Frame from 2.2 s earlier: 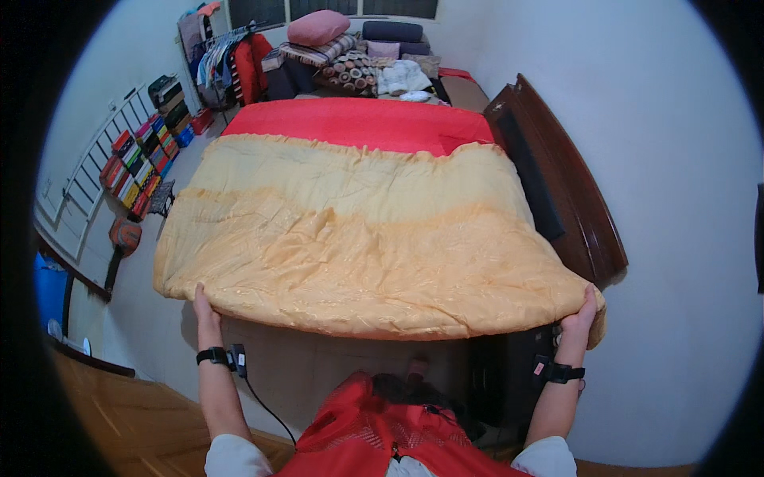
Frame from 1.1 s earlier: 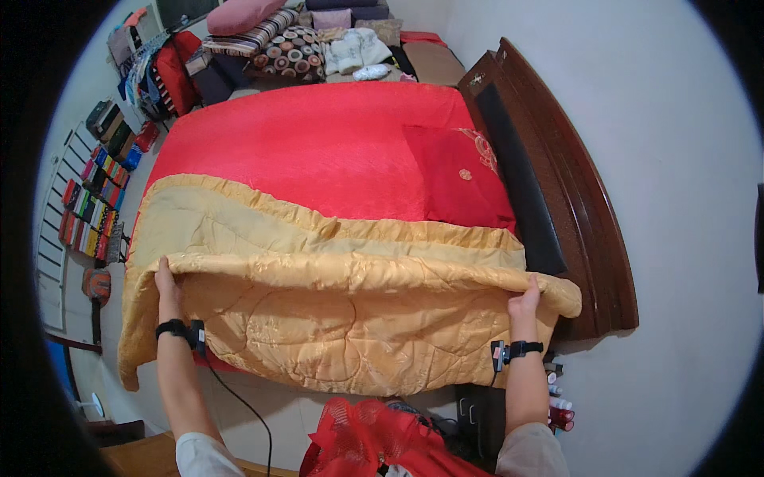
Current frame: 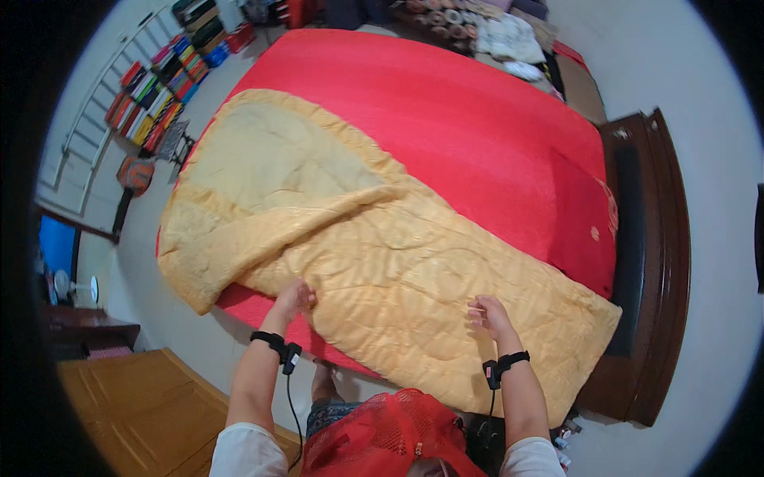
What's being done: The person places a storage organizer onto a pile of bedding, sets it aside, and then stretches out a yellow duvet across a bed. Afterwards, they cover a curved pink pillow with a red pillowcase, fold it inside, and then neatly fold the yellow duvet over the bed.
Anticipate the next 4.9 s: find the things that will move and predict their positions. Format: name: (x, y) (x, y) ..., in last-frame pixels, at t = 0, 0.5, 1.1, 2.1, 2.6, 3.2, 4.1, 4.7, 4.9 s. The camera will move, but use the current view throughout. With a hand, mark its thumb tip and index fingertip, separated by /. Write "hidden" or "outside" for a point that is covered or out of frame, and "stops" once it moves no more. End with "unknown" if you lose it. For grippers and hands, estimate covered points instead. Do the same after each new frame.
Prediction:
yellow duvet: (370, 262) (273, 247) (209, 222) (282, 178) (244, 171) (222, 215) (251, 233) (285, 247) (401, 247)
left hand: (298, 277)/(305, 284) (212, 305)/(227, 304) (129, 237)/(138, 232) (204, 189)/(209, 195) (176, 173)/(183, 170) (144, 223)/(149, 222) (168, 248)/(173, 246) (178, 244)/(165, 245) (221, 249)/(215, 234)
right hand: (479, 298)/(475, 298) (298, 254)/(295, 262) (261, 203)/(264, 203) (278, 240)/(280, 250) (269, 224)/(278, 223) (245, 270)/(250, 275) (298, 320)/(298, 318) (305, 324)/(317, 332) (335, 315)/(344, 315)

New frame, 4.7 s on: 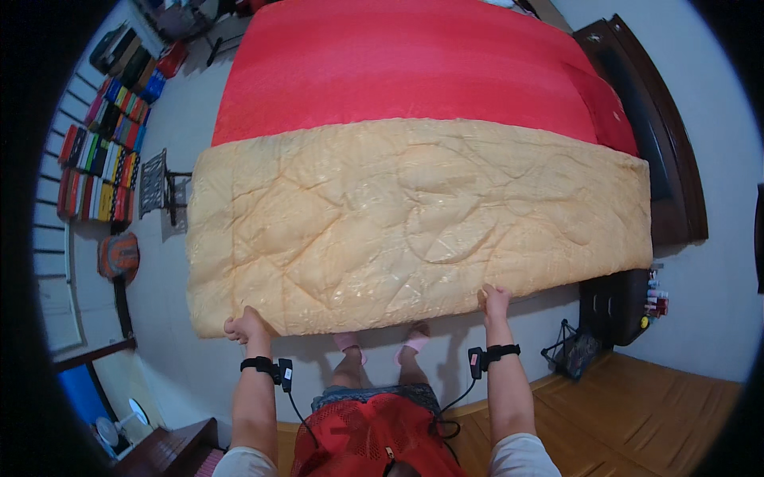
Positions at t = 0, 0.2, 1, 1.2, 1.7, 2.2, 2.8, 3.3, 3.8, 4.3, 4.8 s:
yellow duvet: (424, 221) (412, 208) (412, 208) (412, 208) (580, 199) (622, 205) (604, 211) (551, 218) (556, 212) (560, 220) (563, 226)
left hand: (252, 307)/(232, 321) (341, 268)/(319, 256) (579, 245)/(566, 220) (587, 240)/(571, 214) (587, 251)/(572, 222) (587, 260)/(579, 236) (596, 262)/(587, 254) (580, 264)/(558, 253) (574, 264)/(574, 237) (586, 280)/(585, 263) (569, 280)/(562, 270)
right hand: (488, 285)/(499, 286) (532, 248)/(535, 245) (607, 257)/(606, 258) (619, 250)/(615, 255) (645, 251)/(635, 251) (671, 241)/(666, 235) (649, 213)/(645, 205) (592, 281)/(587, 269) (617, 244)/(621, 234) (628, 257)/(616, 251) (638, 271)/(623, 247)

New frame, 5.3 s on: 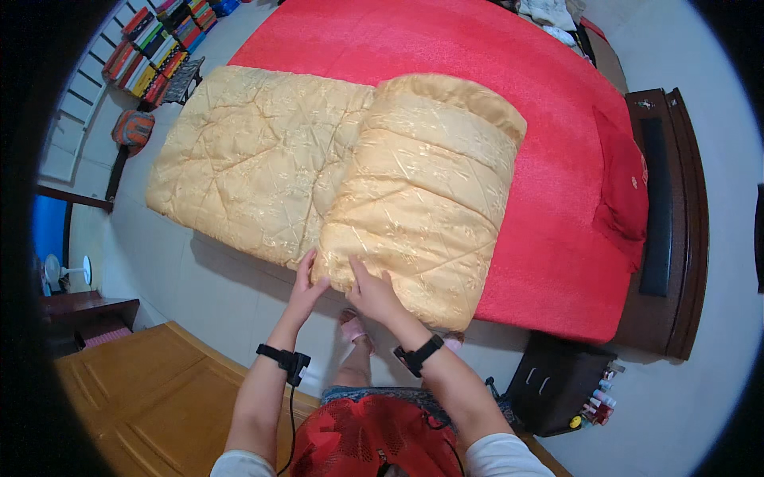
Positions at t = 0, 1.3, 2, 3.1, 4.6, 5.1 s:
yellow duvet: (346, 191) (413, 192) (346, 181) (312, 174) (215, 141) (243, 133)
left hand: (327, 276)/(314, 251) (409, 277)/(408, 241) (334, 272)/(329, 248) (280, 249)/(279, 213) (172, 225)/(178, 182) (198, 215)/(222, 173)
right hand: (352, 294)/(364, 253) (562, 291)/(555, 261) (425, 271)/(466, 214) (419, 285)/(411, 278) (237, 234)/(267, 192) (268, 234)/(295, 192)

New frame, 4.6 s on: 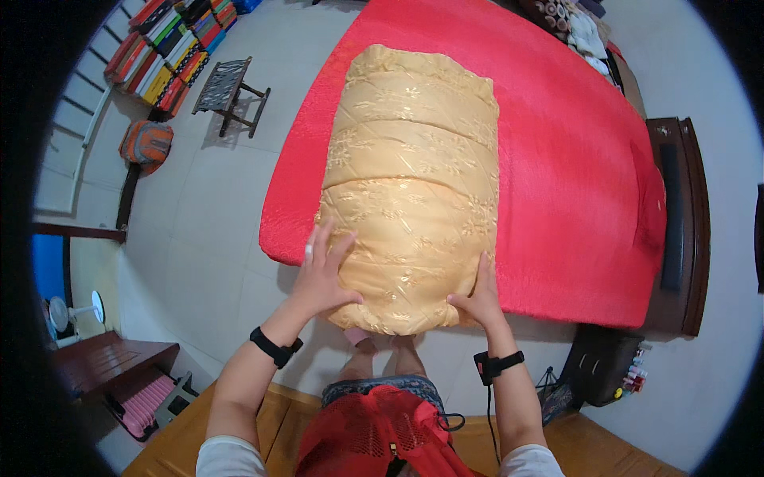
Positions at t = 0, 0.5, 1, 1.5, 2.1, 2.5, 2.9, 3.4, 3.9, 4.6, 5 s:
yellow duvet: (409, 188) (416, 174) (417, 168) (409, 163) (415, 175) (413, 172) (408, 168) (411, 162) (415, 152) (432, 201) (512, 217)
left hand: (361, 303)/(365, 245) (387, 282)/(415, 228) (381, 271)/(405, 220) (364, 221)/(380, 198) (361, 173)/(343, 174) (367, 168)/(373, 180) (363, 168)/(368, 174) (370, 112)/(380, 110) (378, 92)/(380, 94) (339, 147)/(345, 140) (451, 129)/(448, 129)
right hand: (449, 298)/(486, 253) (456, 287)/(482, 244) (458, 287)/(482, 245) (374, 235)/(408, 216) (333, 235)/(317, 231) (332, 220)/(322, 202) (336, 233)/(354, 225) (357, 251)/(362, 243) (358, 245)/(365, 249) (485, 320)/(488, 315) (573, 312)/(570, 305)

